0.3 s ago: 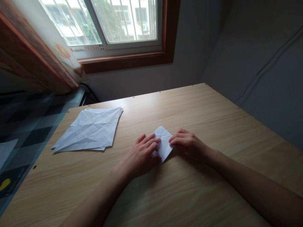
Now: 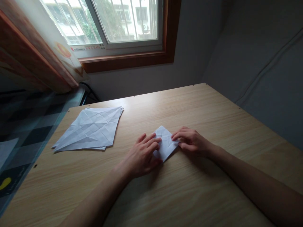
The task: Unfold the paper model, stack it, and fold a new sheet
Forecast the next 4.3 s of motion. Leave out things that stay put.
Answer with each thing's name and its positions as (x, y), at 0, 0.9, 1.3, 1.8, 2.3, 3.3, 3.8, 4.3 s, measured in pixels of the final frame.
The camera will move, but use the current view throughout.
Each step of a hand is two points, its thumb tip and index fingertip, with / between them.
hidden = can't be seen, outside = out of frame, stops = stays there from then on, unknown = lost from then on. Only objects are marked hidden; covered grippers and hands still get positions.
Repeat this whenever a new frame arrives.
left hand: (160, 161)/(160, 152) (156, 164)/(160, 155) (160, 165)/(160, 155) (162, 167)/(160, 155) (163, 168)/(160, 155) (161, 163)/(164, 151) (162, 164)/(166, 148) (163, 166)/(169, 151)
right hand: (181, 144)/(173, 143) (182, 143)/(175, 143) (182, 142)/(172, 140) (184, 146)/(172, 143) (184, 149)/(171, 143) (172, 141)/(173, 142) (175, 141)/(168, 139) (169, 140)/(168, 137)

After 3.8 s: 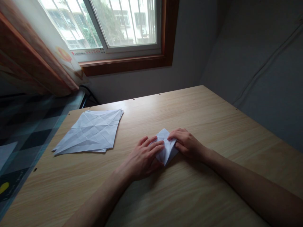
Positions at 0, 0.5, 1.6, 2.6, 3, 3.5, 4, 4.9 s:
left hand: (163, 166)/(166, 150) (164, 168)/(169, 152) (161, 159)/(165, 147) (165, 169)/(164, 152) (164, 167)/(165, 152) (165, 161)/(164, 147) (166, 163)/(162, 145) (162, 160)/(163, 147)
right hand: (175, 142)/(168, 141) (169, 141)/(168, 139) (171, 143)/(167, 145) (168, 142)/(166, 142) (174, 138)/(171, 139) (168, 149)/(164, 143) (166, 147)/(164, 133) (164, 158)/(164, 135)

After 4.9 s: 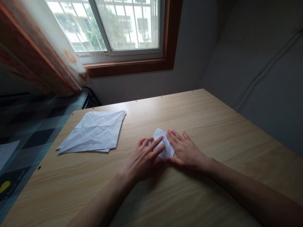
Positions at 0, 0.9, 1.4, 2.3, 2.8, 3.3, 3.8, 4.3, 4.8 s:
left hand: (164, 160)/(166, 148) (165, 162)/(167, 146) (166, 161)/(160, 135) (153, 148)/(153, 153) (154, 150)/(154, 158) (159, 162)/(163, 139) (161, 153)/(153, 126) (157, 151)/(152, 128) (153, 148)/(152, 128)
right hand: (166, 158)/(166, 136) (169, 150)/(164, 135) (175, 148)/(168, 144) (178, 140)/(176, 143) (162, 156)/(160, 153) (161, 164)/(156, 151) (166, 160)/(160, 151) (167, 155)/(160, 148) (172, 152)/(163, 148)

